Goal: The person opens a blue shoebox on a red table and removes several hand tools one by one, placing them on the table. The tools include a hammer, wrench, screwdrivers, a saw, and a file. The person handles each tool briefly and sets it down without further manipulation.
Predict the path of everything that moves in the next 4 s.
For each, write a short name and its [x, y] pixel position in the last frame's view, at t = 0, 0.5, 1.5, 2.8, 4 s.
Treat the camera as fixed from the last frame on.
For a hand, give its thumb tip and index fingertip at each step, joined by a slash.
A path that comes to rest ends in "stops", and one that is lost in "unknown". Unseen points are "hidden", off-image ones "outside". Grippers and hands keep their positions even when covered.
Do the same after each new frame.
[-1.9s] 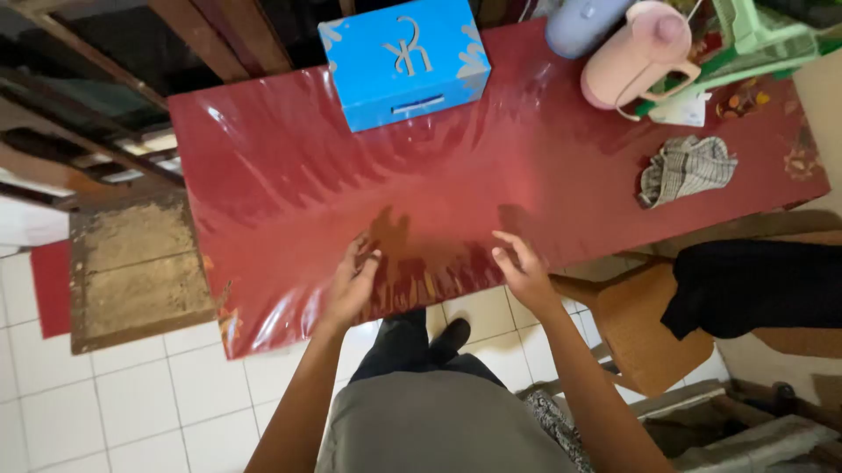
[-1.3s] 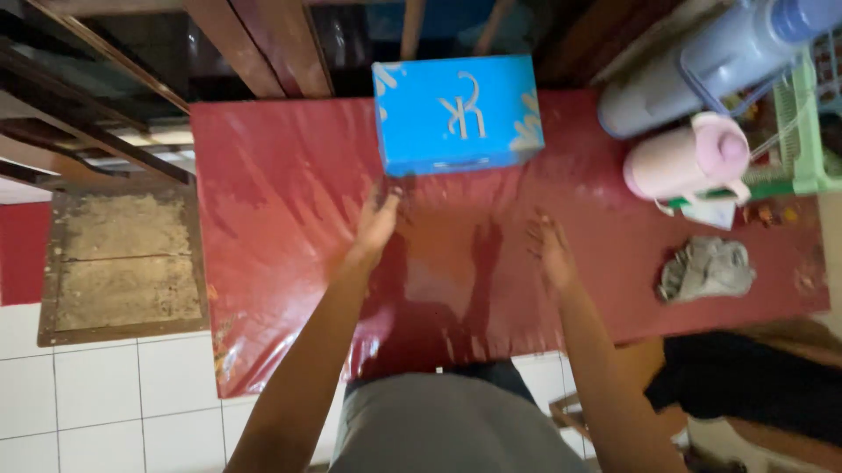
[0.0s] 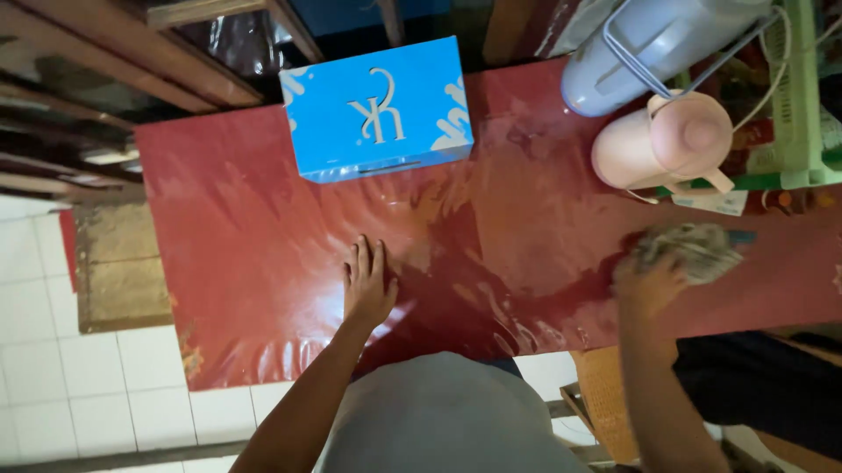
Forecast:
blue shoebox: [378, 109] [378, 109] [378, 109] [378, 109] [404, 202]
checkered cloth: [691, 252] [374, 288] [432, 279] [625, 261] [625, 261]
left hand: [394, 283]/[376, 243] [361, 329]/[347, 296] [240, 292]/[242, 286] [301, 207]/[299, 197] [298, 243]/[308, 227]
right hand: [631, 257]/[674, 249] [391, 321]/[372, 296] [438, 280]/[447, 287] [490, 169]/[493, 159] [515, 207]/[502, 207]

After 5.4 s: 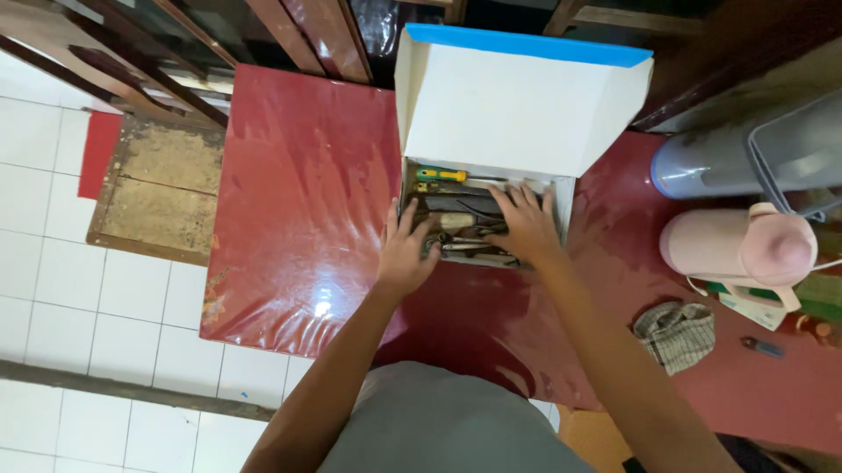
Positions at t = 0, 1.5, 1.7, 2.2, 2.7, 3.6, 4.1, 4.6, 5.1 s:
dark metal pincers: [474, 213] [519, 277] [487, 311] [400, 285] [353, 257] [368, 212] [359, 211] [364, 195] [364, 195]
left hand: [436, 247]/[434, 218] [469, 262]/[485, 251] [483, 275]/[499, 266] [378, 259]/[397, 254] [343, 250]/[351, 246] [333, 247]/[341, 238] [340, 263]/[349, 260] [367, 266]/[373, 264] [401, 290]/[409, 286]
right hand: [485, 241]/[489, 185] [531, 283]/[499, 287] [506, 311]/[471, 329] [400, 328]/[387, 298] [367, 290]/[362, 295] [365, 239]/[362, 238] [342, 258]/[360, 239] [517, 254]/[521, 243] [504, 228]/[516, 185]

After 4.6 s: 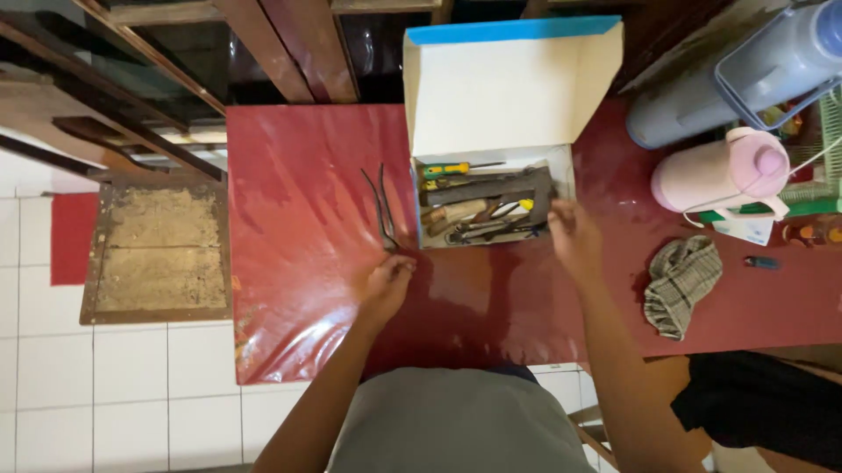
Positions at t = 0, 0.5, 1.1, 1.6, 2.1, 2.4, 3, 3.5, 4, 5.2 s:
dark metal hatchet: [497, 189] [491, 181] [493, 188] [538, 195] [521, 252] [511, 268] [526, 261] [532, 268] [536, 267] [539, 277]
left hand: [407, 266]/[412, 264] [448, 279]/[454, 275] [458, 270]/[461, 264] [448, 243]/[452, 236] [439, 245]/[465, 238] [417, 282]/[435, 276] [437, 291]/[446, 290] [456, 289]/[457, 287] [448, 288]/[450, 274] [456, 295]/[454, 281]
right hand: [553, 217]/[553, 207] [527, 202]/[529, 160] [528, 195]/[533, 171] [603, 208]/[592, 206] [582, 257]/[565, 260] [579, 268]/[573, 256] [582, 241]/[573, 246] [594, 267]/[574, 246] [604, 269]/[594, 243] [607, 284]/[601, 269]

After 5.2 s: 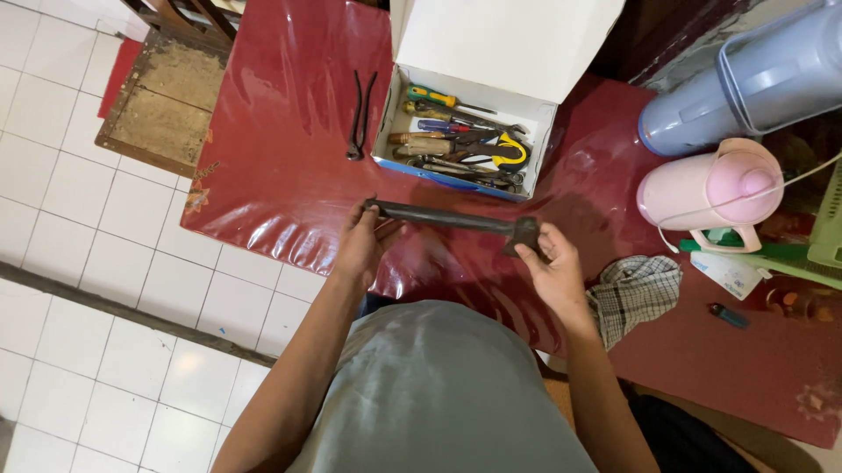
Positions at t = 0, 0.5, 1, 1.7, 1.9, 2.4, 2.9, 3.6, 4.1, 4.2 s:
dark metal hatchet: [463, 222] [467, 221] [436, 219] [455, 192] [422, 202] [337, 164] [334, 140] [339, 105] stops
left hand: [373, 206]/[379, 196] [365, 207]/[372, 215] [334, 217]/[352, 225] [344, 200]/[358, 207] [347, 208]/[358, 210] [313, 169]/[315, 176] [313, 132]/[311, 128] [322, 103]/[311, 82] [334, 137]/[329, 115] [340, 150]/[336, 126]
right hand: [518, 245]/[519, 228] [519, 232]/[511, 230] [482, 248]/[480, 220] [504, 212]/[491, 211] [471, 196]/[459, 198] [344, 186]/[340, 184] [401, 221]/[397, 218] [370, 203]/[371, 196] [412, 235]/[413, 227] [423, 234]/[424, 225]

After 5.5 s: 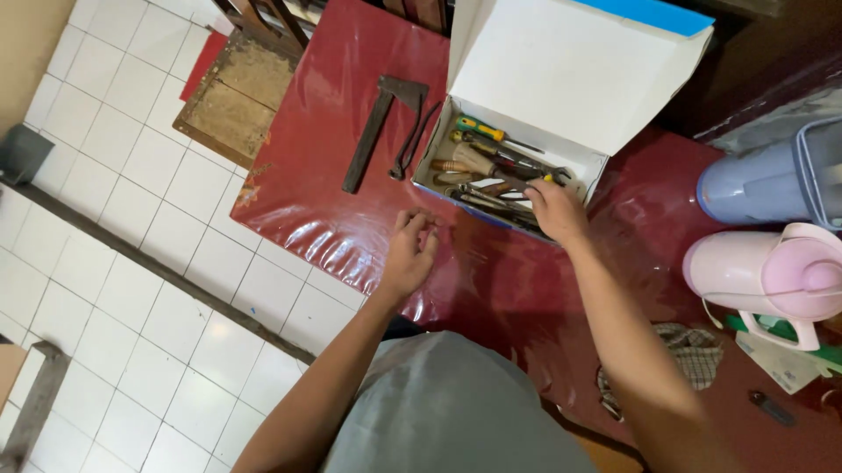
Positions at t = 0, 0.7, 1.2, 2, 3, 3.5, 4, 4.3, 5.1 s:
wooden-handled chisel: [495, 169] [466, 235] [377, 211] [382, 222] [382, 223] [377, 207] [378, 210] [372, 214] [352, 214]
left hand: [435, 233]/[438, 221] [441, 204]/[444, 208] [364, 184]/[378, 184] [349, 177]/[362, 165] [342, 187]/[350, 169] [370, 219]/[380, 192] [369, 224]/[381, 189] [363, 223]/[371, 194] [370, 227]/[362, 200]
right hand: [531, 189]/[534, 186] [475, 286]/[484, 258] [403, 268]/[409, 237] [421, 269]/[417, 257] [419, 266]/[425, 244] [395, 225]/[408, 193] [398, 230]/[409, 206] [395, 231]/[406, 208] [373, 235]/[374, 199]

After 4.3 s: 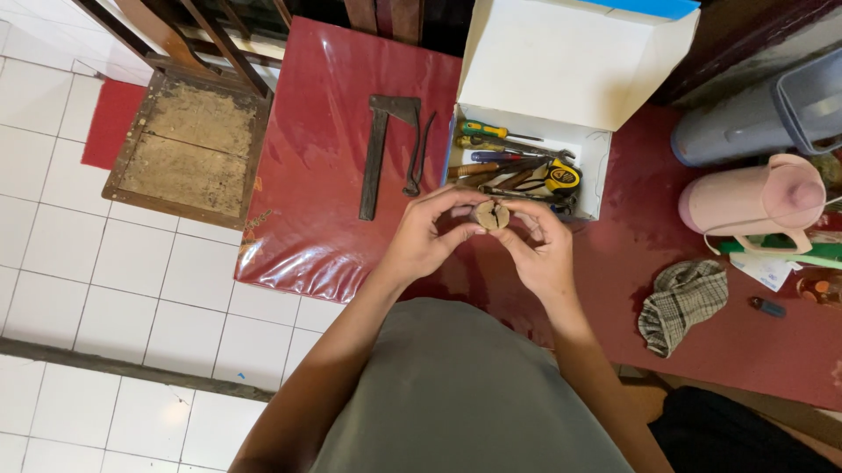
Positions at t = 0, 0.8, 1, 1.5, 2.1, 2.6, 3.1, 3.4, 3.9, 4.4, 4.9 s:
wooden-handled chisel: [491, 215] [469, 221] [472, 222] [474, 220] [469, 218] [476, 217] [483, 217] [473, 218] [429, 208] [373, 222] [407, 242]
left hand: [479, 228]/[485, 197] [480, 230]/[465, 206] [481, 230]/[466, 212] [477, 235]/[462, 218] [474, 241]/[472, 201] [476, 233]/[471, 206] [474, 232]/[478, 201] [464, 231]/[471, 201] [432, 227]/[429, 206] [364, 208]/[366, 209] [396, 251]/[402, 230]
right hand: [494, 229]/[505, 204] [481, 237]/[478, 202] [473, 234]/[473, 205] [474, 235]/[478, 218] [487, 230]/[495, 209] [498, 223]/[502, 194] [496, 230]/[504, 203] [486, 230]/[490, 202] [450, 213]/[450, 183] [410, 253]/[405, 251] [435, 241]/[434, 240]

